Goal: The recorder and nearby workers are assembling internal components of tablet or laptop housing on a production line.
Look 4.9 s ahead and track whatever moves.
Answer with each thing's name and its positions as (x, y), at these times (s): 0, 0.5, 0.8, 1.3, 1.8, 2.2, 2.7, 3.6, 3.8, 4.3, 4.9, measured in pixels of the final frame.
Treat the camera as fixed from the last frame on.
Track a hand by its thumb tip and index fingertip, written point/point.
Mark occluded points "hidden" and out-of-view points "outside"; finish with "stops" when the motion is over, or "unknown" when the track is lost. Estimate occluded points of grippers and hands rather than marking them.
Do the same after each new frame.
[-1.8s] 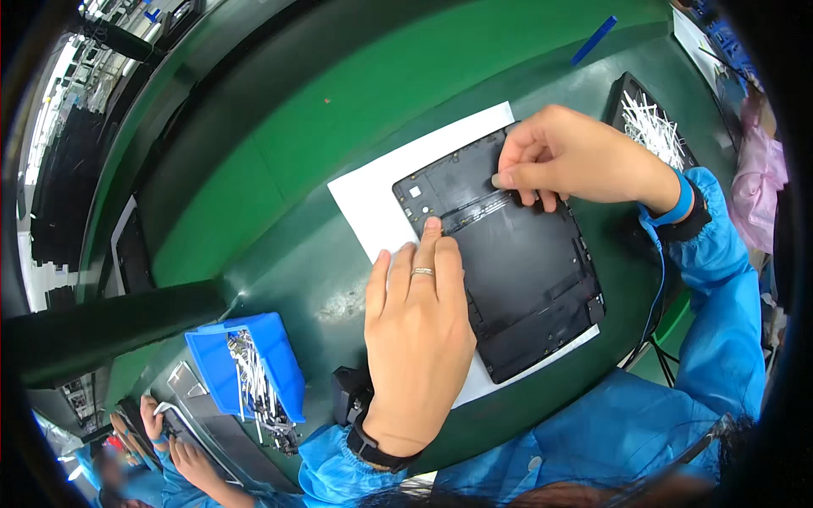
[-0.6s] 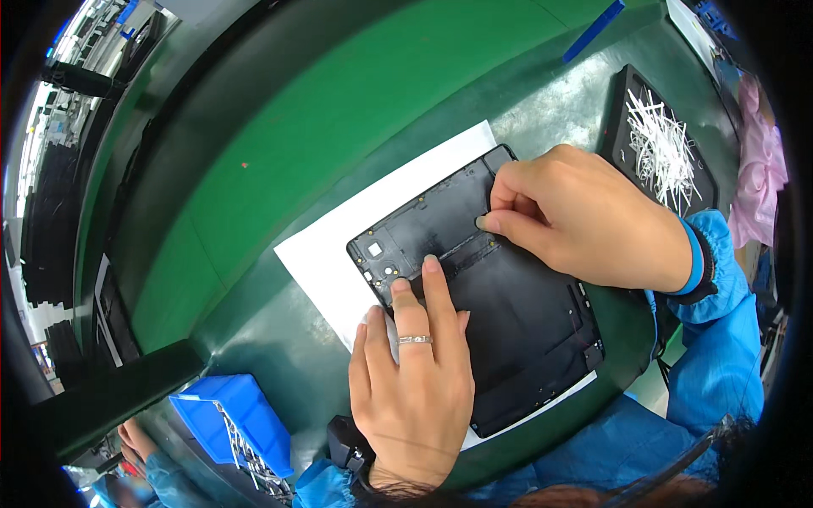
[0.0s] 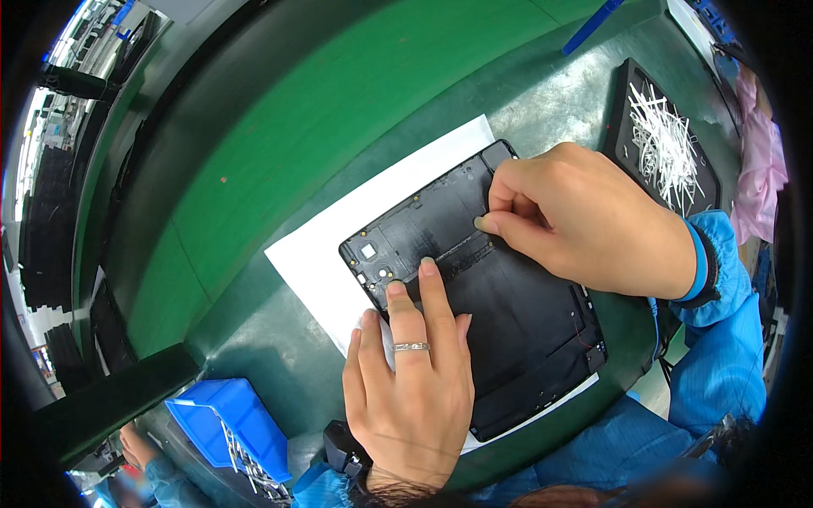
black tablet housing on white sheet: (483, 290) (483, 290) (499, 291) (478, 266) (253, 87) hidden hidden hidden hidden hidden hidden
black tablet housing with flex cable on white sheet: hidden hidden hidden hidden hidden hidden hidden hidden outside (442, 456) (452, 424)
left hand: (451, 318)/(423, 273) (466, 315)/(427, 266) (477, 304)/(431, 254) (436, 327)/(398, 329) (253, 99)/(193, 120) unknown
right hand: (498, 220)/(516, 214) (504, 217)/(529, 189) (513, 220)/(542, 184) (549, 234)/(576, 246) (473, 156)/(490, 158) (470, 169)/(487, 171) (480, 194)/(497, 197) (491, 292)/(460, 302) outside (550, 315)/(540, 193) (496, 284)/(481, 266)

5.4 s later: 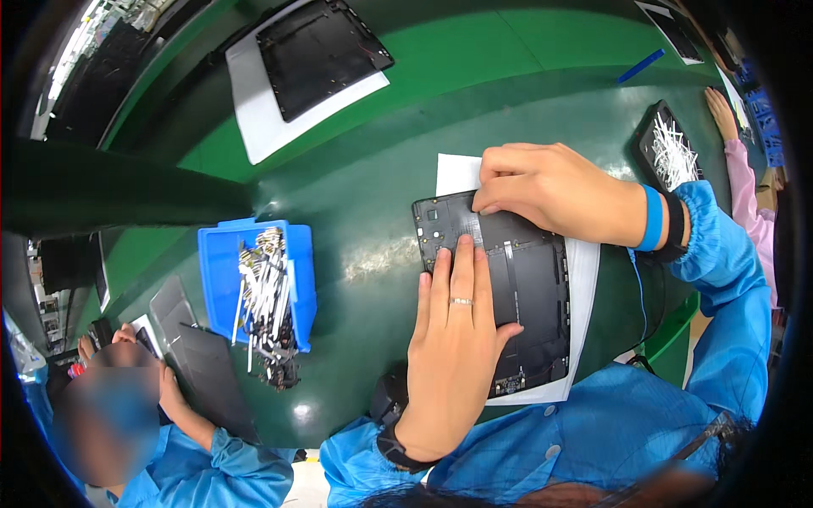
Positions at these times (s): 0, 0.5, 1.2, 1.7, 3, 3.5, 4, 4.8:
left hand: (512, 328)/(479, 255) (522, 338)/(484, 261) (525, 338)/(489, 261) (523, 339)/(487, 260) (514, 334)/(478, 255) (515, 327)/(467, 254) (513, 337)/(473, 265) (513, 354)/(478, 282)
right hand: (500, 209)/(491, 202) (511, 208)/(496, 200) (514, 215)/(505, 199) (512, 207)/(498, 190) (510, 193)/(509, 173) (559, 224)/(549, 207) (523, 254)/(532, 238) (515, 246)/(522, 236)

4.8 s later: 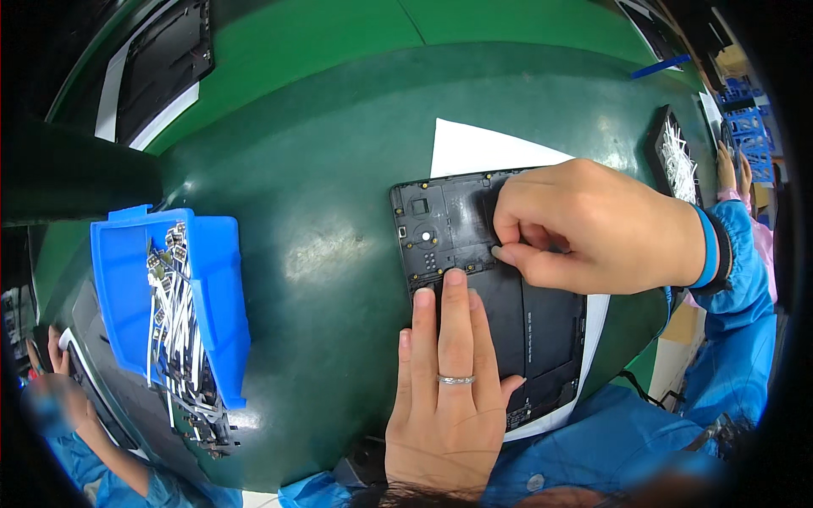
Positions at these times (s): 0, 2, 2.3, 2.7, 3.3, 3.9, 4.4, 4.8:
right hand: (526, 255)/(536, 243) (544, 269)/(523, 253) (546, 267)/(525, 252) (540, 262)/(519, 252) (537, 267)/(519, 255) (542, 260)/(521, 253) (547, 263)/(521, 260) (549, 265)/(525, 264)

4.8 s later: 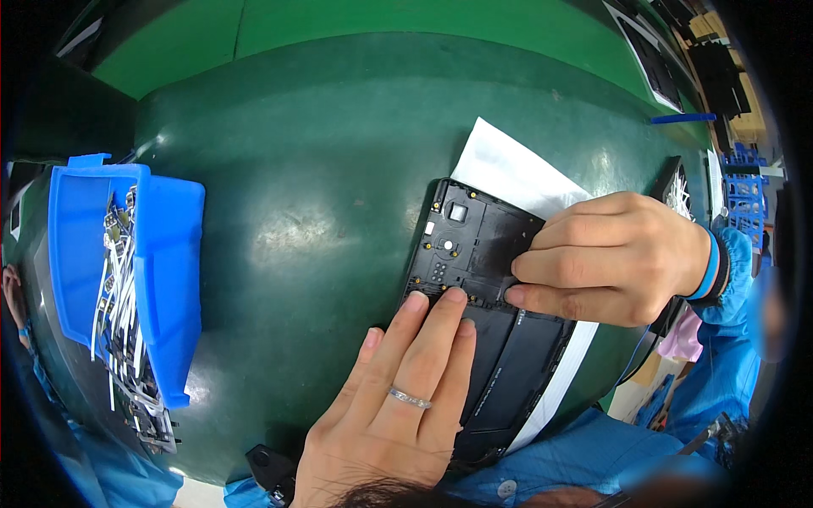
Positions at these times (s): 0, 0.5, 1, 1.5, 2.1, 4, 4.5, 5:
black tablet housing with flex cable on white sheet: (486, 323) (486, 323) (486, 323) (486, 323) (486, 323) (452, 369) (354, 275) (356, 288)
left hand: (452, 431)/(463, 334) (448, 390)/(460, 333) (449, 390)/(463, 327) (454, 399)/(461, 327) (459, 424)/(480, 332) (391, 400)/(370, 351) (351, 329)/(304, 261) (375, 284)/(321, 211)
right hand: (548, 293)/(527, 288) (560, 295)/(533, 280) (559, 296)/(533, 281) (559, 297)/(533, 279) (557, 291)/(520, 279) (541, 407)/(553, 349) (605, 405)/(591, 374) (604, 394)/(603, 375)

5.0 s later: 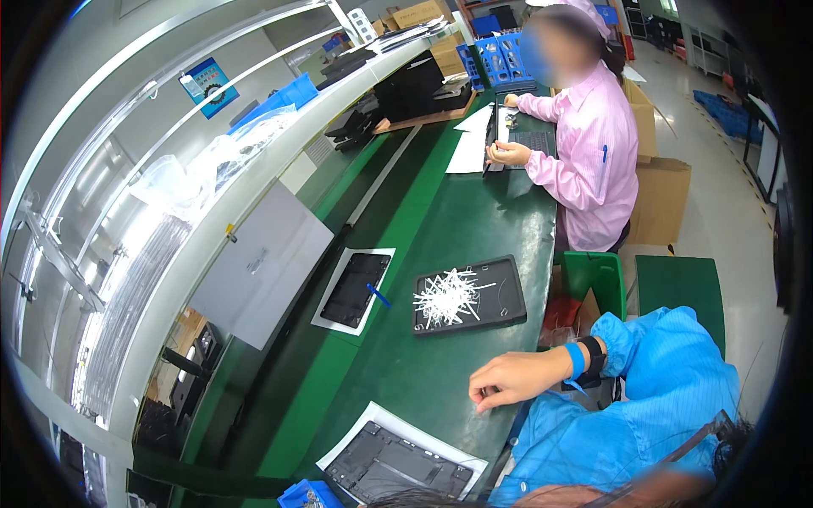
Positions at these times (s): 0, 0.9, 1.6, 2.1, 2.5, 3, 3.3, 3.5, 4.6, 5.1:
black tablet housing with flex cable on white sheet: (398, 472) (411, 479) (418, 472) (415, 475) stops
black tweezers: hidden (556, 175) (514, 250) (374, 417) (386, 421) (416, 438) stops
left hand: (385, 467)/(366, 464) (403, 507)/(392, 507) (419, 494)/(392, 494) (449, 478)/(400, 459) (447, 477)/(404, 463) (446, 478)/(402, 463) (447, 477)/(401, 462) (449, 477)/(401, 462) (424, 475)/(392, 462) (410, 472)/(389, 462)
right hand: (480, 413)/(484, 402) (551, 184)/(562, 165) (498, 272)/(494, 263) (375, 436)/(374, 431) (390, 438)/(382, 436) (420, 447)/(405, 445) stops

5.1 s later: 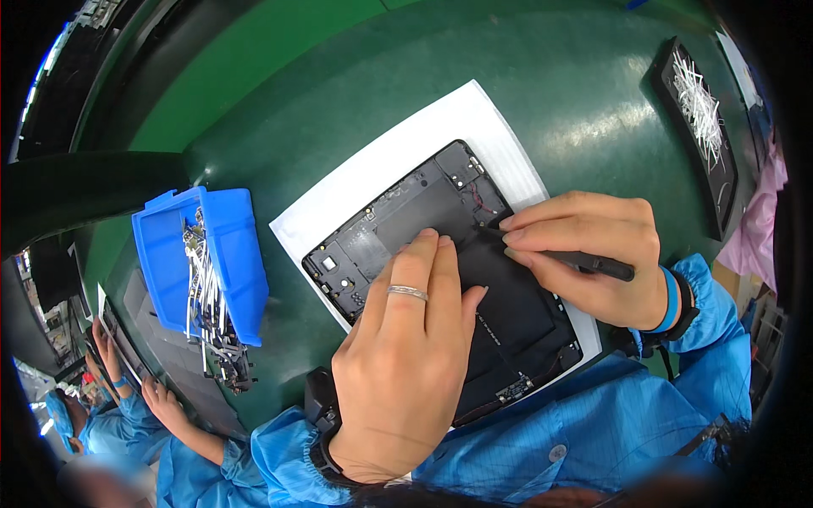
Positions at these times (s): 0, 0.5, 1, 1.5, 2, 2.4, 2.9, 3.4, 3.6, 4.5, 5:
black tweezers: (561, 253) (557, 233) (599, 274) (608, 312) (594, 333) (581, 330) (578, 333) (574, 330) stops
left hand: (463, 296)/(444, 247) (452, 287)/(439, 251) (459, 256)/(456, 235) (457, 246)/(455, 234) (429, 247)/(436, 243) (446, 245)/(449, 235) (435, 243)/(438, 242) (441, 253)/(437, 241) (449, 245)/(441, 231) (428, 244)/(431, 237) (438, 251)/(433, 239)
right hand: (530, 252)/(513, 233) (524, 246)/(514, 222) (562, 288)/(560, 259) (571, 323)/(571, 298) (564, 346)/(558, 318) (557, 348)/(546, 322) stops

